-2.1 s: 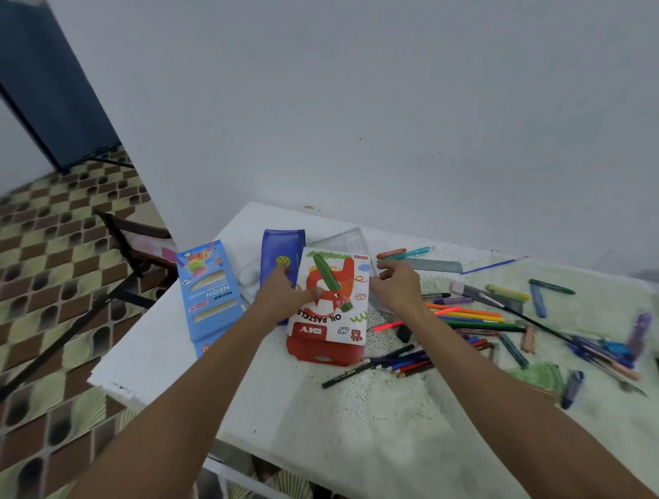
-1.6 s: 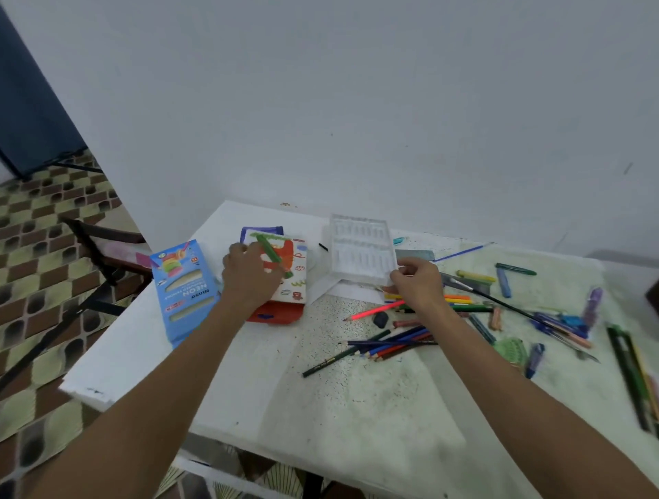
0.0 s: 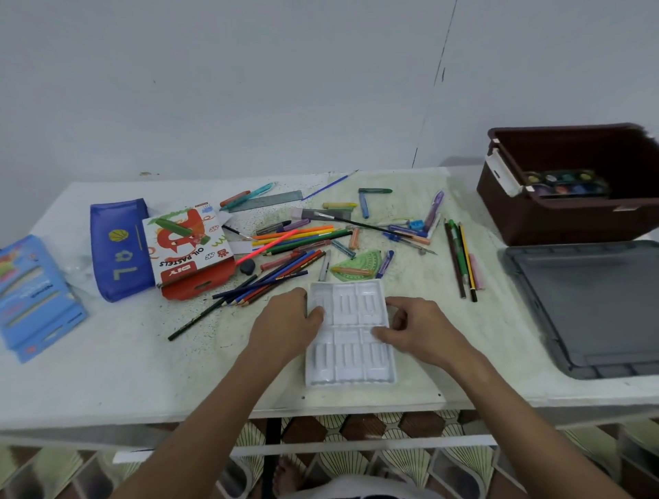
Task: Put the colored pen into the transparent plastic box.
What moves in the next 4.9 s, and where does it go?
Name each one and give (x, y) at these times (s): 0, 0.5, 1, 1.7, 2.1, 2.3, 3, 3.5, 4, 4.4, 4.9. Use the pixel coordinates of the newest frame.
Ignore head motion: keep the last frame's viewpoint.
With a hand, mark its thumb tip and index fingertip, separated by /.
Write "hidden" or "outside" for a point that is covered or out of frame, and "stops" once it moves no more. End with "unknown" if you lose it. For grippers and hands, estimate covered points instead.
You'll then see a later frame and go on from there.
gray oil pastel: (324, 268) (323, 258) (322, 248) (314, 302) (312, 307) stops
dark purple oil pastel: (385, 264) (385, 264) (388, 251) (324, 299) (320, 306) stops
teal oil pastel: (343, 248) (343, 248) (343, 248) (343, 248) (343, 248) (343, 248) (343, 248) (343, 248) (332, 241) (319, 262) (327, 306)
orange oil pastel: (354, 238) (354, 238) (354, 238) (354, 238) (354, 238) (354, 238) (354, 238) (353, 236) (357, 239) (346, 253) (337, 297)
left hand: (322, 303)/(306, 307) (331, 261)/(323, 262) (318, 260)/(315, 250) (316, 306)/(311, 293) (309, 300)/(311, 289) (312, 298)/(316, 286) (316, 272)/(318, 266) (336, 243)/(343, 232) (328, 239)/(329, 235) (313, 250)/(303, 247) (333, 284)/(329, 284)
right hand: (373, 330)/(376, 308) (389, 269)/(383, 245) (396, 254)/(395, 253) (317, 301)/(323, 292) (323, 297)/(315, 288) (319, 312)/(313, 298) (332, 285)/(330, 272) (349, 232)/(359, 244) (355, 244)/(361, 246) (348, 258)/(350, 256) (339, 302)/(337, 306)

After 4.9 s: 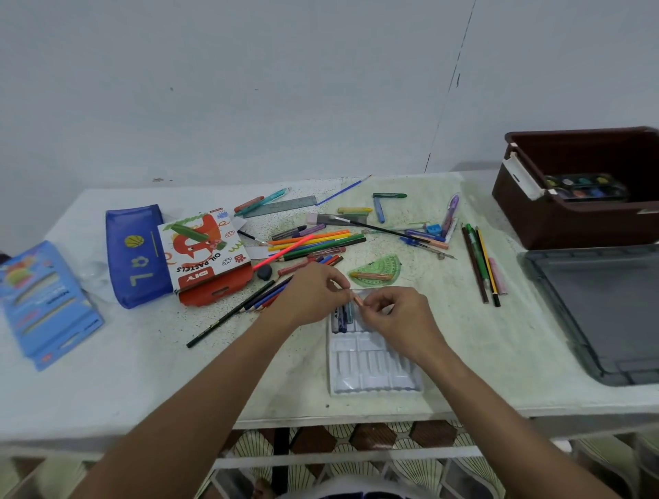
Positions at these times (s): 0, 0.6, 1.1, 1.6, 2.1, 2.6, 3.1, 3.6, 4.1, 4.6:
red oil pastel: (290, 270) (290, 270) (290, 270) (290, 270) (290, 270) (290, 250) (327, 260) (388, 304) (384, 317) (377, 311)
brown oil pastel: (328, 252) (328, 252) (328, 252) (328, 252) (328, 252) (320, 252) (348, 249) (378, 300) (377, 312) (376, 310)
left hand: (354, 289)/(350, 289) (358, 304)/(358, 290) (359, 309)/(353, 285) (359, 316)/(349, 287) (295, 253)/(295, 247) (293, 263)/(291, 261) (332, 271)/(327, 274) (376, 310)/(367, 304) (340, 307)/(339, 284) (344, 311)/(339, 283)
right hand: (361, 308)/(360, 311) (359, 312)/(354, 310) (360, 313)/(355, 307) (361, 312)/(353, 302) (342, 253)/(338, 248) (325, 252)/(325, 252) (346, 257)/(353, 252) (373, 305)/(382, 302) (377, 318)/(367, 295) (369, 316)/(366, 299)

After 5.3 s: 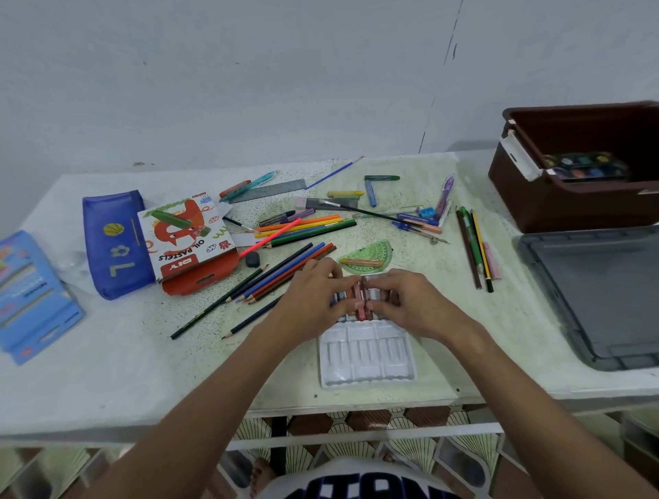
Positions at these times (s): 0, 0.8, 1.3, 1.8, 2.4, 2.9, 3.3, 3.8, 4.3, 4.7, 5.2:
violet oil pastel: (300, 215) (300, 215) (300, 215) (300, 215) (300, 215) (300, 215) (300, 215) (300, 215) (300, 215) (298, 214) (323, 205)
left hand: (361, 299)/(360, 271) (362, 298)/(364, 277) (362, 299)/(364, 280) (352, 302)/(348, 276) (340, 306)/(334, 283) (332, 307)/(333, 287) (335, 306)/(338, 279) (336, 312)/(336, 284) (260, 211)/(258, 203) (270, 218)/(274, 217) (282, 222)/(279, 222)
right hand: (366, 302)/(355, 283) (360, 306)/(352, 281) (362, 307)/(357, 279) (365, 308)/(355, 277) (359, 303)/(350, 271) (354, 304)/(344, 279) (346, 307)/(344, 284) (341, 307)/(337, 280) (308, 219)/(304, 208) (302, 217)/(300, 210) (322, 209)/(326, 212)

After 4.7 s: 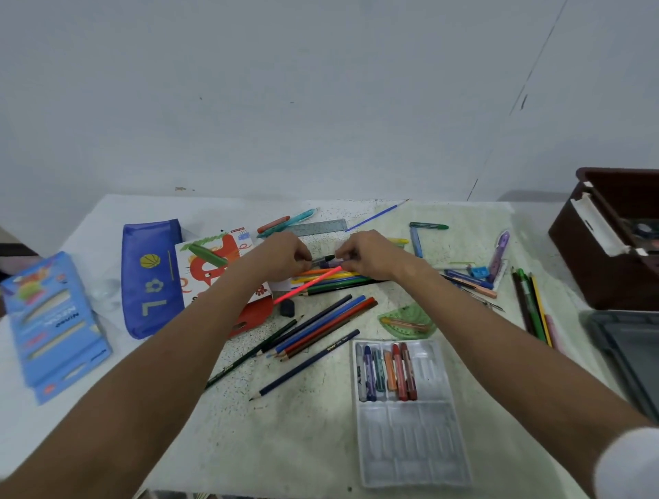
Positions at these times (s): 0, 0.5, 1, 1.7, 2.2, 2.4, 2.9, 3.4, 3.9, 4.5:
black oil pastel: (319, 260) (327, 261) (416, 357) (420, 372) stops
violet oil pastel: (338, 260) (369, 258) (435, 361) (430, 372) stops
left hand: (308, 262)/(311, 259) (323, 275)/(320, 273) (423, 378)/(410, 345) (427, 368)/(424, 362) (427, 374)/(421, 365) (430, 378)/(425, 359) (428, 379)/(423, 352) (363, 290)/(360, 278) (267, 217)/(265, 209) (269, 222)/(271, 223)
right hand: (342, 264)/(339, 255) (368, 263)/(371, 265) (429, 372)/(434, 361) (435, 372)/(420, 347) (430, 375)/(420, 349) (431, 377)/(422, 347) (431, 379)/(423, 348) (418, 296)/(412, 285) (396, 239)/(395, 229) (397, 239)/(393, 240)

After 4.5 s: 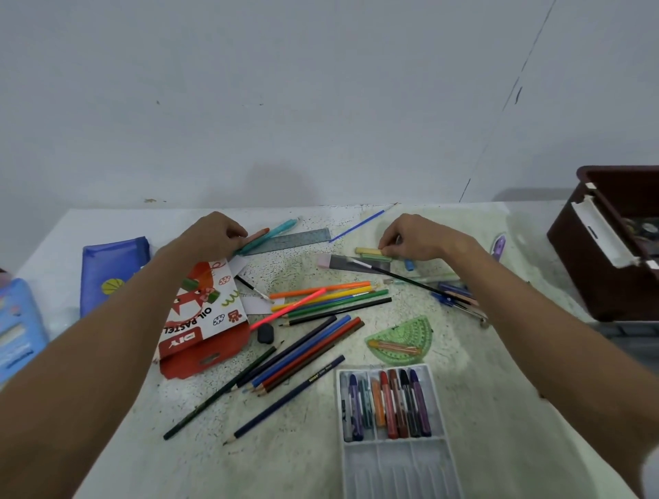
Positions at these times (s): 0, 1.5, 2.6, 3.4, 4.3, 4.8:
red-orange oil pastel: (254, 236) (353, 478) (351, 495) stops
yellow oil pastel: (371, 251) (432, 397) (430, 404) stops
dark blue oil pastel: (463, 295) (463, 295) (463, 295) (460, 291) (424, 324) (353, 474)
peach oil pastel: (478, 308) (478, 308) (478, 308) (467, 300) (465, 343) (382, 468)
left hand: (244, 236)/(248, 236) outside/(355, 475) outside/(359, 453) (450, 281)/(458, 272) (415, 340)/(414, 345) outside
right hand: (384, 249)/(381, 250) (415, 379)/(417, 362) (427, 404)/(416, 372) (486, 307)/(481, 299) (484, 368)/(484, 370) outside

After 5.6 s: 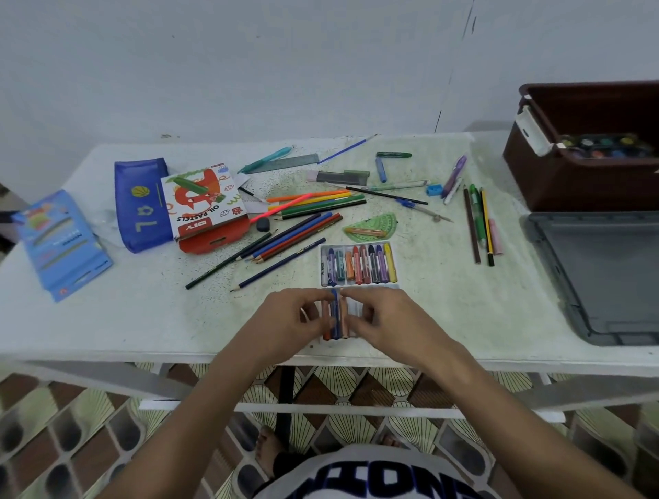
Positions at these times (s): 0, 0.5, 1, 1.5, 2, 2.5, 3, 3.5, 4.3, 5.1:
dark blue oil pastel: (335, 313) (335, 315) (335, 327) stops
light green oil pastel: (356, 173) (356, 173) (356, 173) (356, 173) (363, 168) (336, 228) (351, 299) (356, 311) stops
light blue oil pastel: (381, 170) (381, 170) (381, 170) (381, 161) (373, 162) (372, 225) (366, 303) (365, 316) stops
left hand: (335, 315)/(344, 294) (339, 319)/(345, 295) (340, 286)/(343, 268) (355, 161)/(354, 155) (356, 169)/(354, 167) (333, 236)/(334, 219) (356, 300)/(351, 285) (351, 302)/(354, 290) (357, 307)/(362, 290) (370, 273)/(369, 268)
right hand: (346, 313)/(331, 286) (343, 317)/(334, 290) (353, 299)/(346, 274) (377, 168)/(381, 162) (373, 161)/(382, 177) (376, 240)/(374, 235) (364, 313)/(369, 318) (371, 311)/(365, 293) (363, 315)/(350, 287) (389, 290)/(385, 270)

